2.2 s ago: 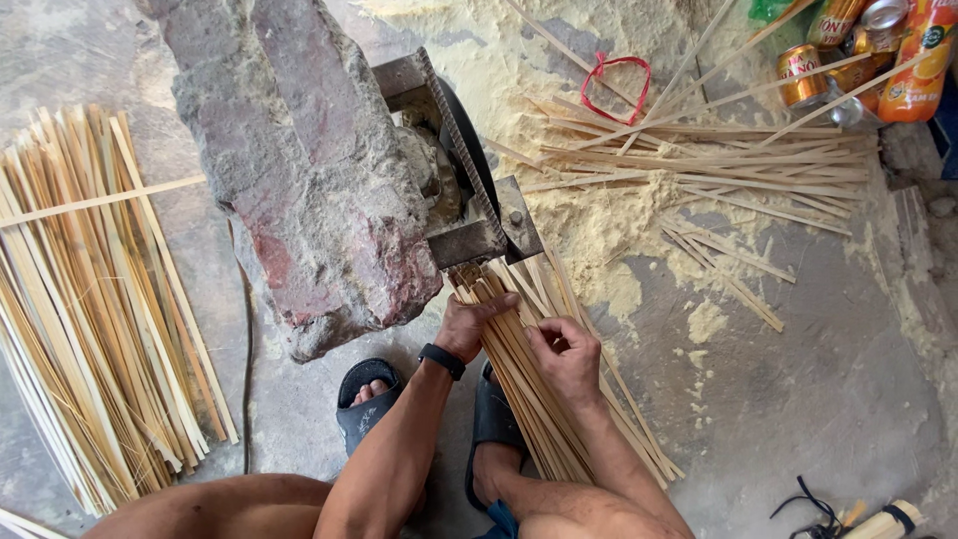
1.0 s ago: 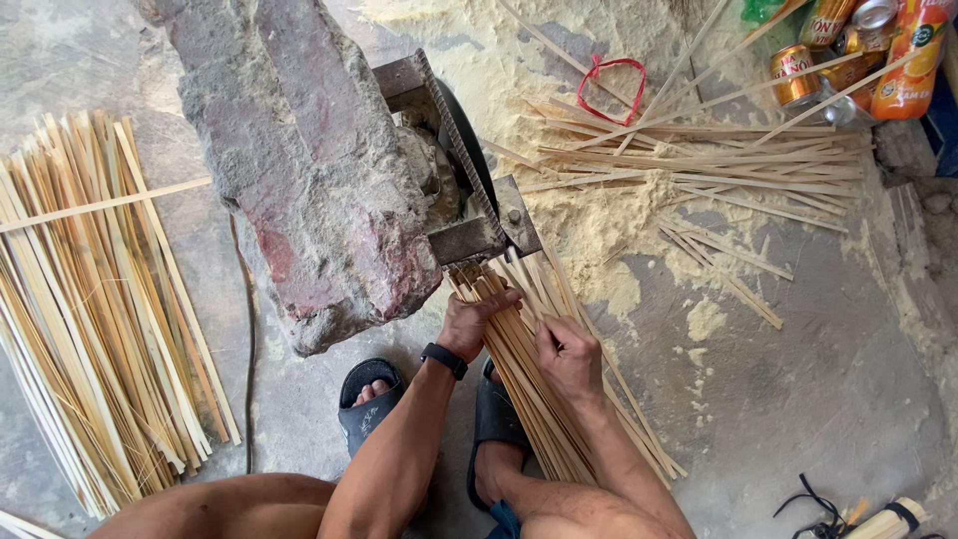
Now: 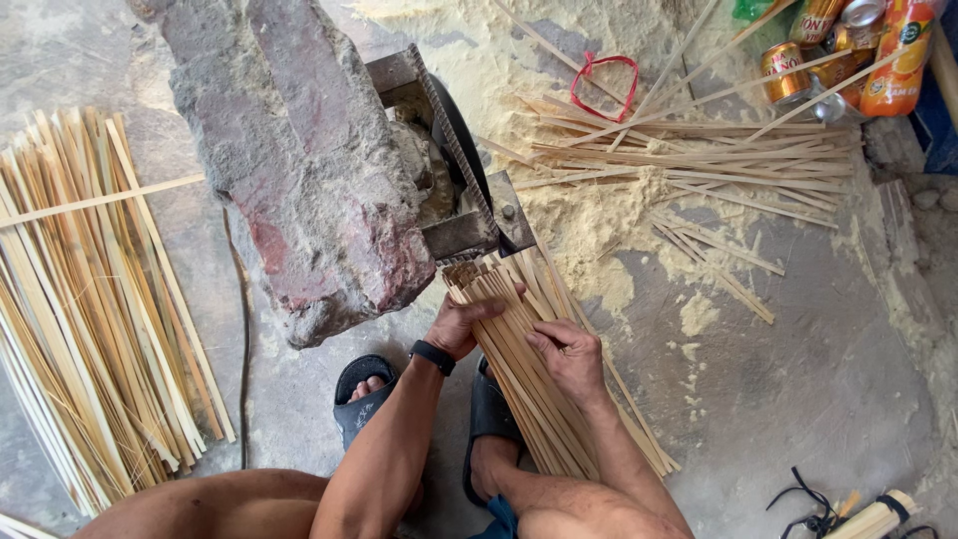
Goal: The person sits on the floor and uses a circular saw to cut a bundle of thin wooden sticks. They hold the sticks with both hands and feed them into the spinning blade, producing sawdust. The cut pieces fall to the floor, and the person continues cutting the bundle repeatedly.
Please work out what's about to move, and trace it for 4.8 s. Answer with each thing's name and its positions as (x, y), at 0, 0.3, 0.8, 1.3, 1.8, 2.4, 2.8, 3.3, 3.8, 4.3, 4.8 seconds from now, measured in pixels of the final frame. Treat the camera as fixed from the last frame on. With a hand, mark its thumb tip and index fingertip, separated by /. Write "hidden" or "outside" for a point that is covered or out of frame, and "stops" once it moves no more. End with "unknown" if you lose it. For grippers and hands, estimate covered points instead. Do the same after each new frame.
right hand: (529, 336)/(530, 325) (531, 333)/(534, 328) (529, 332)/(532, 326) (521, 284)/(523, 287) (538, 319)/(554, 305) (520, 284)/(521, 278) (518, 282)/(516, 280) (541, 310)/(539, 303) (529, 286)/(528, 282) (528, 287)/(528, 278) (543, 312)/(551, 299)

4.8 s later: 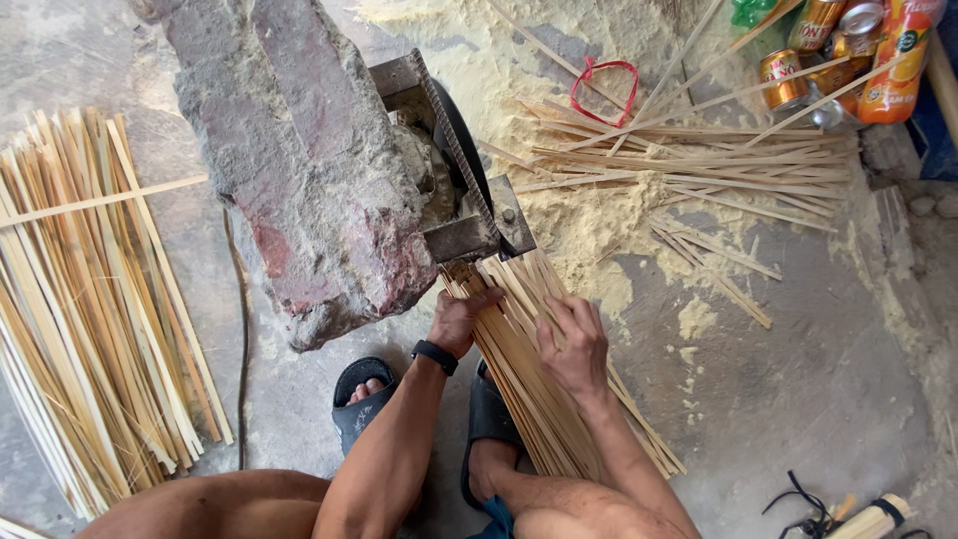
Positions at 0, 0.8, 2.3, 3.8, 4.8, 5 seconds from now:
right hand: (543, 316)/(551, 303) (534, 303)/(532, 297) (547, 329)/(558, 309) (526, 296)/(527, 289) (521, 285)/(519, 284) (516, 279)/(515, 274)

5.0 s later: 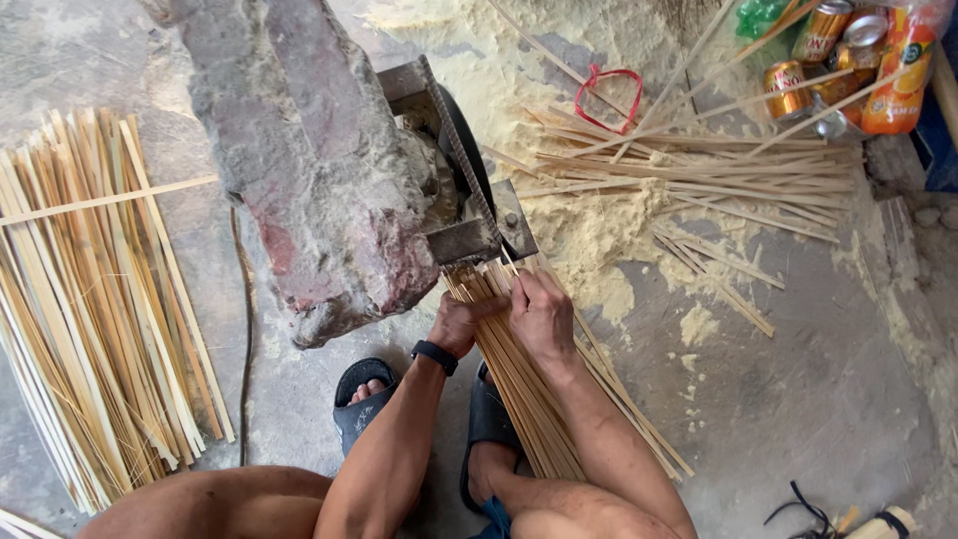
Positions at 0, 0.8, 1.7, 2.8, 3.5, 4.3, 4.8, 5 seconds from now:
thin wooden stick: hidden (538, 338) (559, 346) hidden hidden hidden hidden hidden
right hand: (518, 281)/(517, 276) (529, 327)/(528, 322) (546, 331)/(552, 317) (533, 334)/(533, 323) (519, 291)/(519, 280) (542, 347)/(541, 342) (518, 283)/(521, 289) (519, 290)/(521, 292)

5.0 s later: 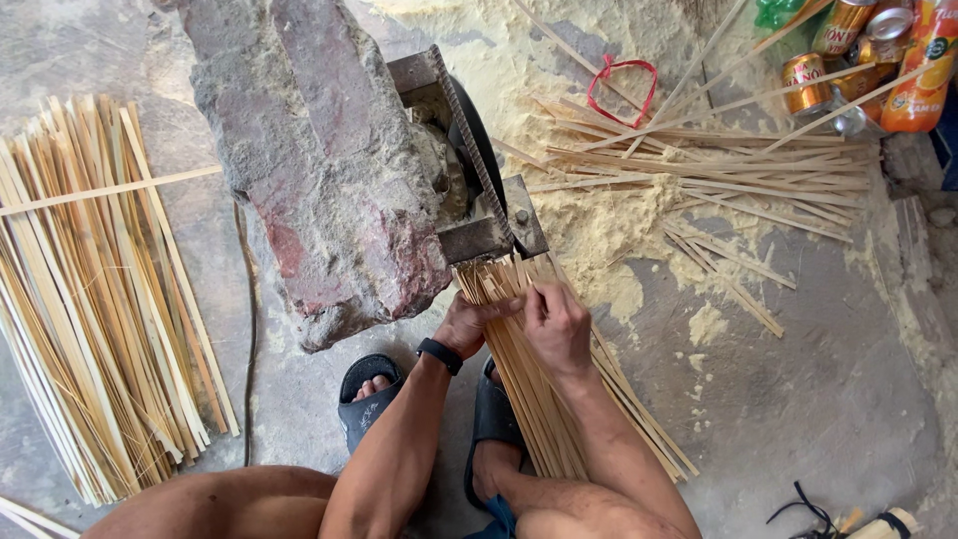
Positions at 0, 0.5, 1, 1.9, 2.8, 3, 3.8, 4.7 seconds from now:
thin wooden stick: hidden (545, 350) (561, 333) hidden hidden hidden hidden hidden
right hand: (531, 292)/(532, 295) (537, 351)/(540, 341) (551, 320)/(554, 323) (551, 342)/(546, 333) (543, 337)/(540, 332) (543, 311)/(543, 303) (539, 337)/(536, 330) (545, 331)/(544, 322)

